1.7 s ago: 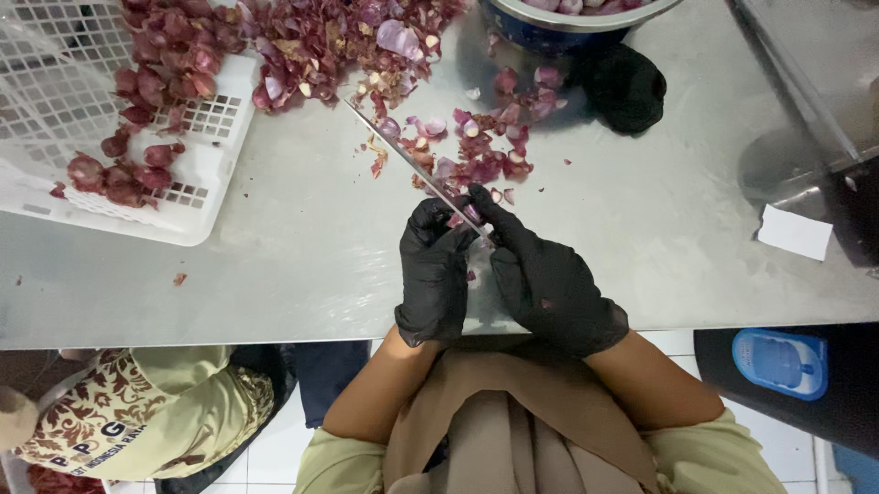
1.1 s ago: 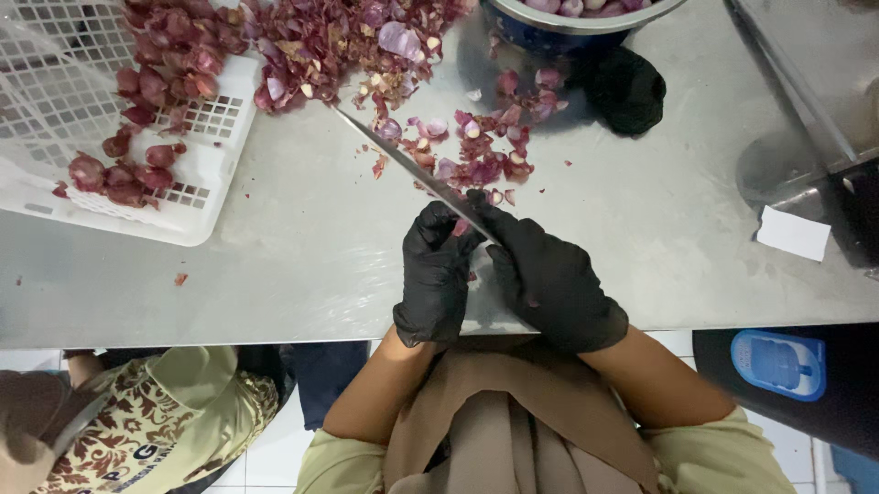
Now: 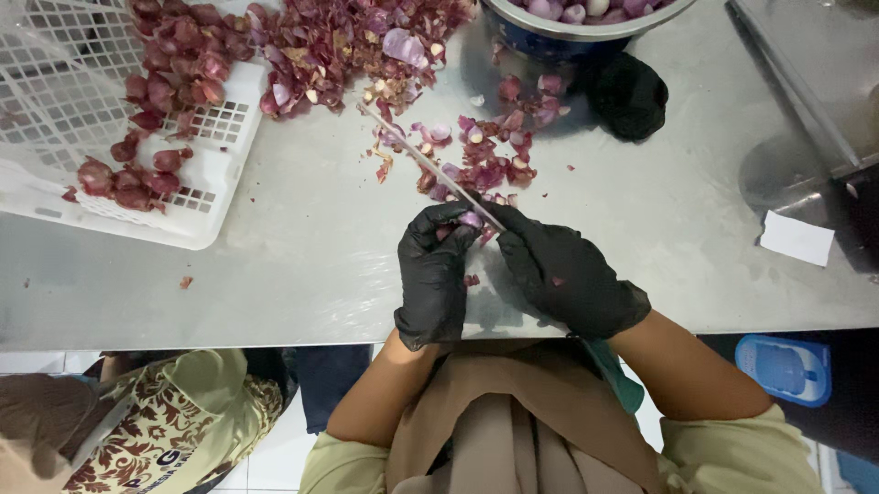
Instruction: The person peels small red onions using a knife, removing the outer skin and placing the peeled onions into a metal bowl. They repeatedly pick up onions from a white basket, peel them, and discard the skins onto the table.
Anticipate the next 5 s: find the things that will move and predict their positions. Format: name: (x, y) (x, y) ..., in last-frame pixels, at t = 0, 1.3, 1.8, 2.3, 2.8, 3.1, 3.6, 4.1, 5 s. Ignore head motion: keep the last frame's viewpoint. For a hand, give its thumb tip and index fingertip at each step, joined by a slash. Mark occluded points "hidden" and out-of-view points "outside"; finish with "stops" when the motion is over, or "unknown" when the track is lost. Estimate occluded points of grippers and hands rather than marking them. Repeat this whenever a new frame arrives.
large knife with white handle: (464, 196) (467, 196) (471, 189) (498, 155) (487, 143) outside outside (502, 27) (535, 92)
small red onion: (470, 221) (467, 211) (467, 214) (419, 229) (421, 251) hidden hidden hidden hidden
left hand: (469, 231)/(463, 211) (456, 230)/(451, 200) (459, 220)/(455, 191) (420, 230)/(418, 208) (424, 259)/(428, 239) (460, 52)/(451, 33) (502, 114)/(515, 96) (497, 125)/(511, 120) (500, 169)/(521, 115)
right hand: (505, 248)/(494, 203) (508, 242)/(491, 194) (502, 233)/(493, 190) (519, 186)/(525, 168) (498, 169)/(493, 120) outside outside (520, 72)/(501, 66) (546, 145)/(536, 135)

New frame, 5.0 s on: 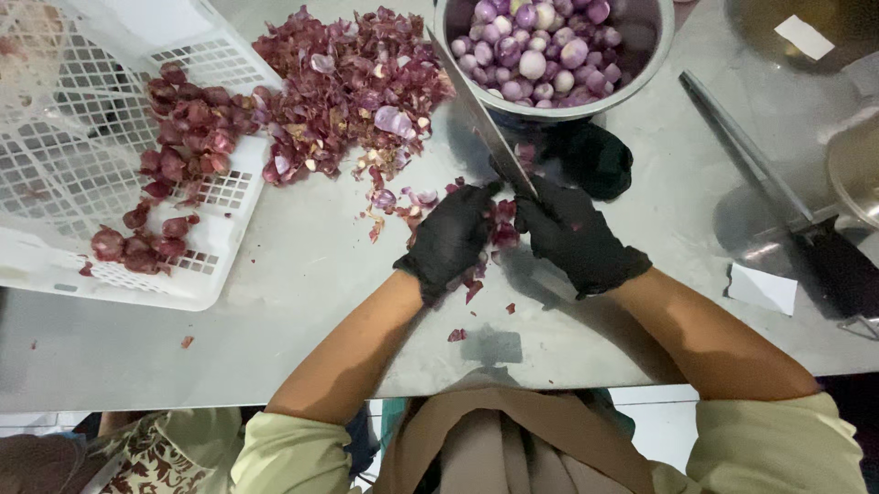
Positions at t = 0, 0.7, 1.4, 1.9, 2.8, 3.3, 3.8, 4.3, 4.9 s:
large knife with white handle: (510, 165) (463, 225) (464, 230) (473, 201) (503, 172) (457, 220) (463, 216) (491, 175) (497, 163)
small red onion: hidden (460, 208) (465, 214) (483, 229) (463, 208) (463, 208) (472, 213) (479, 219) (473, 212)
left hand: (486, 227)/(501, 182) (459, 212)/(466, 197) (463, 228)/(459, 205) (485, 244)/(479, 233) (465, 218)/(467, 194) (461, 213)/(469, 191) (472, 240)/(478, 223) (483, 232)/(481, 203) (472, 220)/(473, 197)
right hand: (521, 205)/(513, 198) (501, 263)/(483, 195) (493, 259)/(478, 198) (494, 242)/(493, 217) (517, 200)/(514, 188) (490, 249)/(484, 195) (488, 254)/(488, 207) (510, 209)/(499, 212) (513, 199)/(515, 172)

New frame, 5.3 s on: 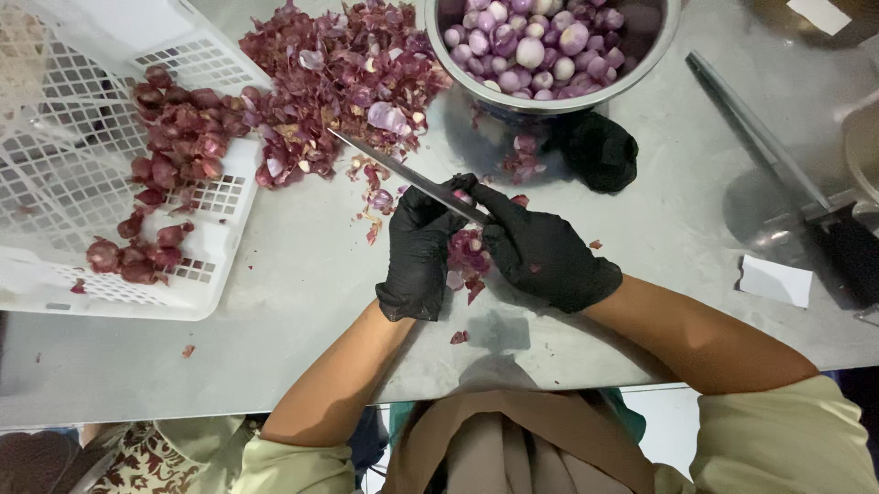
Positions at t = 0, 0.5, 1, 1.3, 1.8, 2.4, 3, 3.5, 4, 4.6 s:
large knife with white handle: (453, 202) (481, 162) (454, 193) (453, 188) (457, 178) (477, 163) (471, 162) (453, 185) (465, 173) (478, 159)
right hand: (487, 232)/(473, 179) (503, 196)/(499, 179) (489, 225)/(472, 175) (488, 222)/(469, 175) (491, 220)/(472, 169) (504, 202)/(494, 163) (500, 204)/(488, 159) (498, 222)/(481, 172) (497, 218)/(482, 175) (504, 201)/(503, 183)

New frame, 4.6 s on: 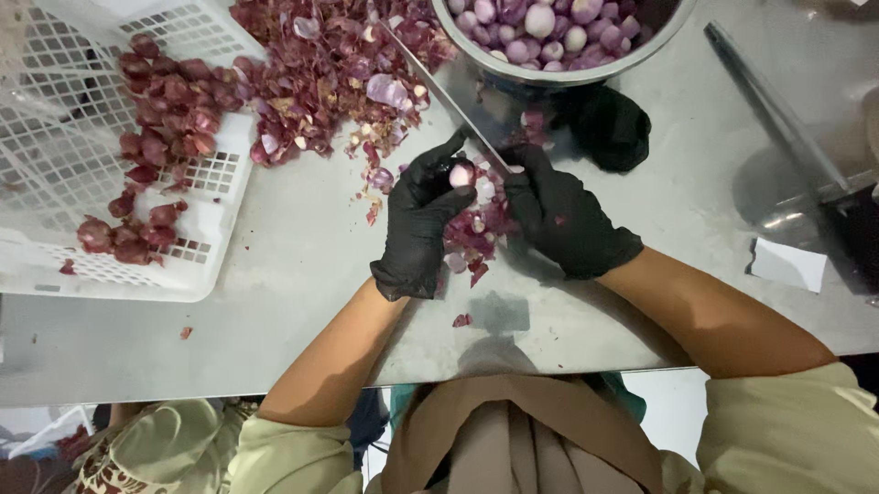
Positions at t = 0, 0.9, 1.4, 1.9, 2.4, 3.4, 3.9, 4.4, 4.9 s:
large knife with white handle: (483, 137) (453, 167) (466, 165) (464, 163) (460, 163) (456, 164) (459, 161) (482, 150) (493, 152)
small red onion: (461, 176) (462, 181) (462, 181) (462, 179) (461, 181) (459, 178) (458, 179) (458, 176) (440, 167)
left hand: (468, 195)/(458, 146) (468, 197)/(458, 153) (467, 195)/(457, 165) (464, 194)/(450, 148) (462, 195)/(458, 173) (460, 188)/(464, 153) (465, 192)/(463, 145) (464, 187)/(464, 155) (437, 176)/(440, 147)
right hand: (510, 181)/(509, 163) (500, 207)/(482, 158) (506, 210)/(488, 156) (502, 205)/(482, 159) (497, 206)/(477, 151) (495, 212)/(477, 157) (491, 204)/(477, 157) (506, 199)/(491, 144) (509, 195)/(507, 151)

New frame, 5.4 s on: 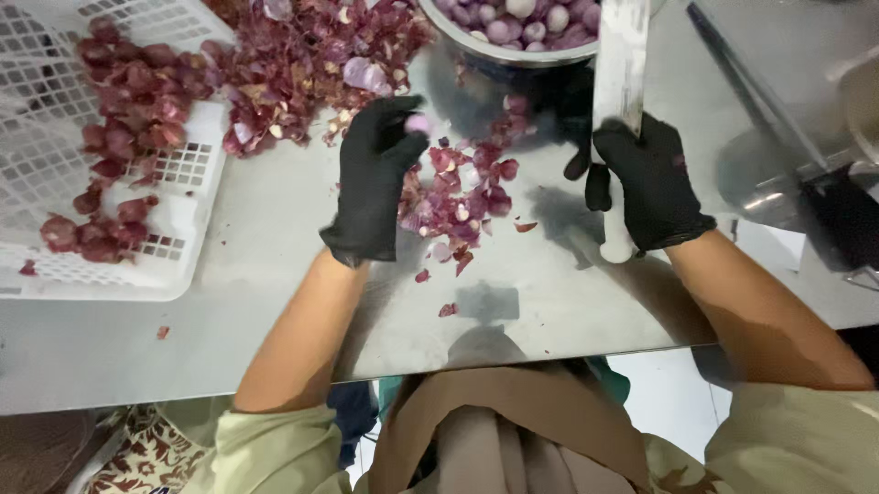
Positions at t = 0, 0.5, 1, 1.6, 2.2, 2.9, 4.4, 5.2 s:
large knife with white handle: (618, 96) (678, 91) (653, 94) (640, 104) (623, 108) (621, 113) (655, 96) (635, 97)
small heap of onion skins: (457, 195) (457, 195) (472, 192) (439, 172) (385, 130) (387, 78) (361, 98) (325, 91)
left hand: (418, 141)/(413, 104) (549, 154)/(562, 96) (461, 251)/(449, 149) (497, 312)/(541, 250) (422, 271)/(422, 193) (355, 44)/(350, 6) (431, 279)/(473, 232) (319, 95)/(315, 56)
right hand: (602, 137)/(587, 136) (651, 122)/(633, 122) (629, 126)/(607, 113) (621, 136)/(600, 118) (607, 150)/(598, 156) (608, 144)/(595, 144) (630, 131)/(610, 108) (611, 145)/(595, 133)

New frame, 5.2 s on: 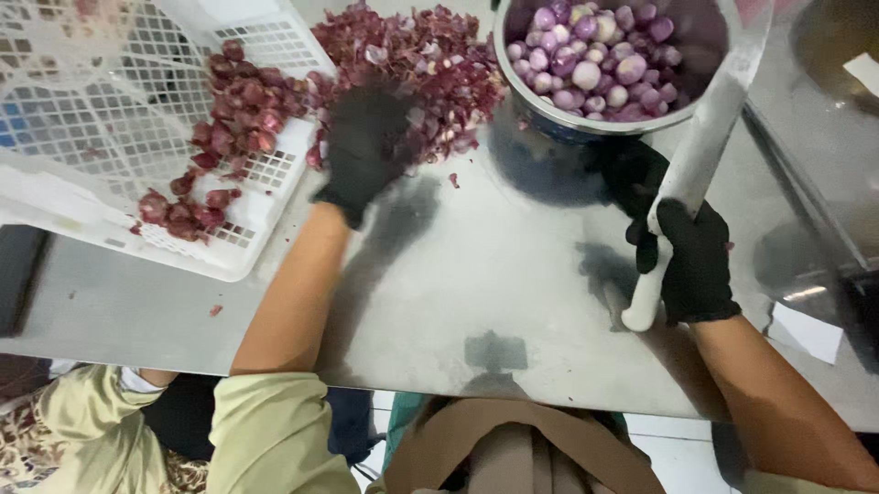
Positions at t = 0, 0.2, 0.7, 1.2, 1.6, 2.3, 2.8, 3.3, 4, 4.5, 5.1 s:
large knife with white handle: (689, 170) (680, 168) (677, 169) (672, 172) (679, 171) (670, 172) (599, 181) (507, 92) (505, 86) (485, 52) (495, 62)
handful of unpeeled red onions: (242, 130) (244, 124) (251, 109) (200, 114) (497, 224) (502, 219) stops
small red onion: hidden hidden hidden hidden hidden hidden (443, 149) (465, 83) (490, 105) (466, 86) (458, 82)
left hand: (401, 127)/(404, 95) (282, 81)/(232, 35) (285, 111)/(249, 75) (228, 99)/(214, 96) (516, 246)/(527, 219) (314, 156)/(310, 144) (433, 148)/(435, 127) (449, 92)/(449, 63) (478, 105)/(482, 89) (456, 86)/(457, 75) (464, 97)/(464, 55)
right hand: (662, 209)/(647, 196) (652, 210)/(639, 206) (654, 209)/(636, 196) (650, 209)/(636, 206) (652, 212)/(632, 201) (646, 210)/(626, 201) (591, 221)/(575, 237) (515, 135)/(507, 76) (505, 126)/(514, 74) (483, 84)/(488, 79) (485, 77)/(488, 64)

